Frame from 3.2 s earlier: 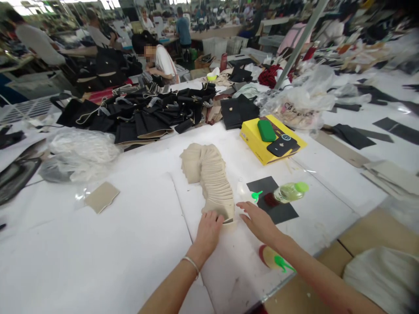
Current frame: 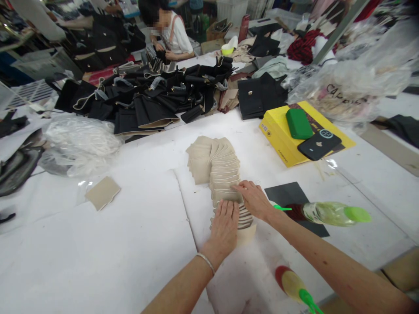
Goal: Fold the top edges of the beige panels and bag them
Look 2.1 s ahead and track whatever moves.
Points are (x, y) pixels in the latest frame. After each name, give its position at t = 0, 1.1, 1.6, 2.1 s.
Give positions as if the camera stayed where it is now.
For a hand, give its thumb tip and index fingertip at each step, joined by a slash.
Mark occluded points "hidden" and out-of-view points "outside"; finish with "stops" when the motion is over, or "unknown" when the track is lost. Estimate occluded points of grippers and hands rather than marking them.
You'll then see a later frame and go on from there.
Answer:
right hand: (238, 196)/(234, 189) (232, 192)/(232, 188) (228, 186)/(227, 179) (230, 183)/(230, 180)

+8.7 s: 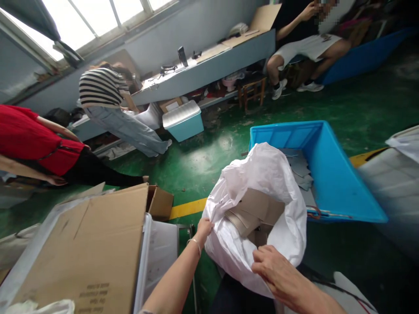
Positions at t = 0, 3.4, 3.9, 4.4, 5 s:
white woven sack: (255, 220) (221, 255) hidden hidden hidden
left hand: (215, 219)/(212, 218) (185, 268)/(184, 241) unknown
right hand: (264, 270)/(260, 282) outside/(242, 313) unknown

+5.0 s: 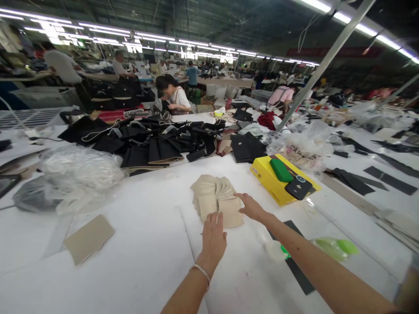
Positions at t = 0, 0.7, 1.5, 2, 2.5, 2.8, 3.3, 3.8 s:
stack of beige panels: (228, 208) (230, 207) (232, 203) (235, 202) (251, 217) (254, 220) (226, 232) (224, 224)
left hand: (222, 233)/(222, 214) (227, 202)/(229, 199) (232, 201)/(235, 198) (232, 205)/(235, 200) (243, 211)/(243, 210) (246, 214)/(245, 216) (214, 233)/(219, 230) (210, 226)/(215, 218)
right hand: (235, 205)/(234, 198) (233, 198)/(230, 190) (232, 189)/(226, 185) (238, 192)/(232, 191) (225, 193)/(219, 190) (233, 190)/(229, 191) (219, 204)/(210, 200) (214, 203)/(216, 204)

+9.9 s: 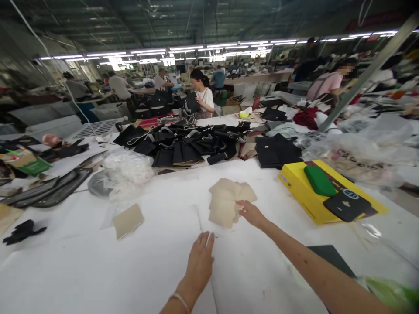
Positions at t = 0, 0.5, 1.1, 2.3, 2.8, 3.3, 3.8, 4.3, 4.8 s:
stack of beige panels: (227, 201) (229, 202) (229, 204) (221, 207) (228, 210) (229, 212) (230, 211) (228, 209) (230, 219)
left hand: (205, 257)/(213, 235) (219, 213)/(225, 193) (219, 206)/(222, 206) (211, 211)/(215, 215) (216, 213)/(224, 208) (216, 215)/(223, 213) (216, 215)/(222, 214) (214, 215)/(224, 203) (214, 218)/(222, 216)
right hand: (236, 209)/(236, 204) (227, 197)/(229, 196) (227, 206)/(230, 207) (226, 201)/(222, 201) (224, 214)/(226, 215) (225, 183)/(226, 182) (244, 187)/(246, 189) (228, 212)/(224, 211) (227, 202)/(226, 189)

